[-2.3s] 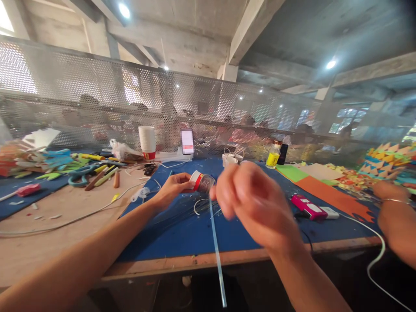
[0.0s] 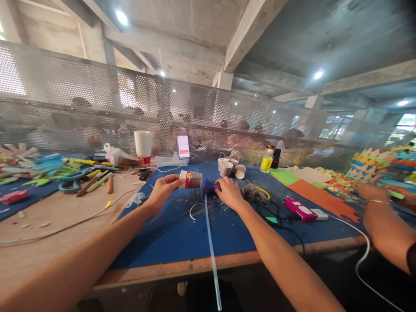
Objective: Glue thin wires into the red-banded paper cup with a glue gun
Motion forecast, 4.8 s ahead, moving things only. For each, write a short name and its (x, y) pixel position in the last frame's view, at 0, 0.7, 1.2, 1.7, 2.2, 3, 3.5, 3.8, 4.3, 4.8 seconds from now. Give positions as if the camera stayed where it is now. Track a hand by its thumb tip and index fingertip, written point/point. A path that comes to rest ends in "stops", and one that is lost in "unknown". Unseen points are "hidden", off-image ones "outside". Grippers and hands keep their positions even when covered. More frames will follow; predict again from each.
blue glue gun with long glue stick: (209, 188) (209, 188) (209, 188) (209, 187) (219, 171) (205, 181) stops
right hand: (216, 188)/(216, 184) (202, 187)/(201, 186) (218, 185)/(216, 182) (218, 192)/(215, 186) (218, 177)/(219, 173) (200, 188)/(205, 189) (200, 188)/(204, 190) (201, 188)/(204, 189) (201, 188)/(205, 191) (200, 188)/(206, 193)

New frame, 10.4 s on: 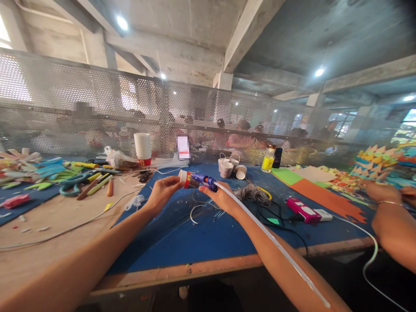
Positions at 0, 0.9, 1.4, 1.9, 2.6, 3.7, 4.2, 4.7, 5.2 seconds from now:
red-banded paper cup wrapped in twine: (189, 179) (186, 178) (180, 177) (175, 172) (189, 176) (197, 189) (200, 195) stops
blue glue gun with long glue stick: (207, 181) (208, 180) (213, 182) (188, 202) (195, 197) (205, 203) stops
left hand: (188, 182)/(187, 182) (182, 180)/(182, 179) (177, 176)/(176, 176) (173, 174)/(172, 172) (184, 178)/(185, 175) (194, 188)/(195, 186) (195, 193)/(197, 193) stops
right hand: (201, 188)/(208, 193) (203, 187)/(207, 189) (213, 189)/(218, 182) (196, 212)/(193, 200) (201, 198)/(202, 190) (205, 184)/(206, 184) stops

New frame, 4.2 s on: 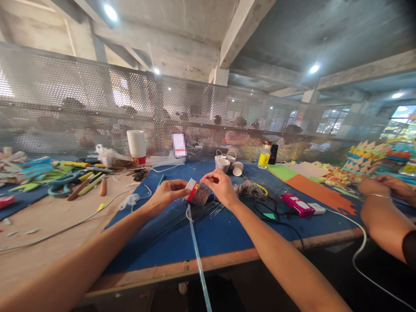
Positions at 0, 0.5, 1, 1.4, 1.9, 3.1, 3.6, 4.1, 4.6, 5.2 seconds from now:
red-banded paper cup wrapped in twine: (197, 192) (198, 194) (198, 194) (198, 194) (198, 195) (197, 195) (195, 184) (192, 183) (195, 192) (191, 189)
left hand: (192, 191)/(194, 190) (192, 192)/(194, 191) (192, 192)/(194, 192) (191, 193)/(194, 191) (191, 193)/(194, 191) (190, 192)/(194, 190) (187, 185)/(190, 183) (185, 182)/(187, 182) (190, 189)/(190, 192) (188, 186)/(189, 188)
right hand: (202, 179)/(203, 181) (201, 181)/(203, 182) (201, 181)/(203, 183) (202, 181)/(202, 183) (202, 182)/(203, 184) (202, 184)/(202, 186) (207, 175)/(204, 178) (198, 187)/(201, 175) (207, 182)/(200, 174) (206, 178)/(203, 179)

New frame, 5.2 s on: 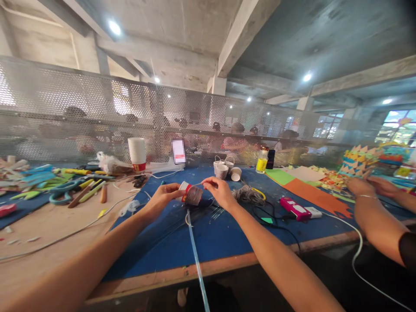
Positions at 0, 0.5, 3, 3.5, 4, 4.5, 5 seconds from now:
red-banded paper cup wrapped in twine: (190, 194) (183, 181) (176, 178) (181, 180) stops
blue glue gun with long glue stick: (197, 205) (197, 205) (206, 172) (201, 183) stops
left hand: (188, 191)/(188, 193) (181, 183)/(182, 185) (175, 181)/(174, 179) (180, 184)/(181, 182) stops
right hand: (205, 184)/(202, 184) (200, 188)/(197, 188) (205, 181)/(202, 184) (198, 190)/(201, 188) stops

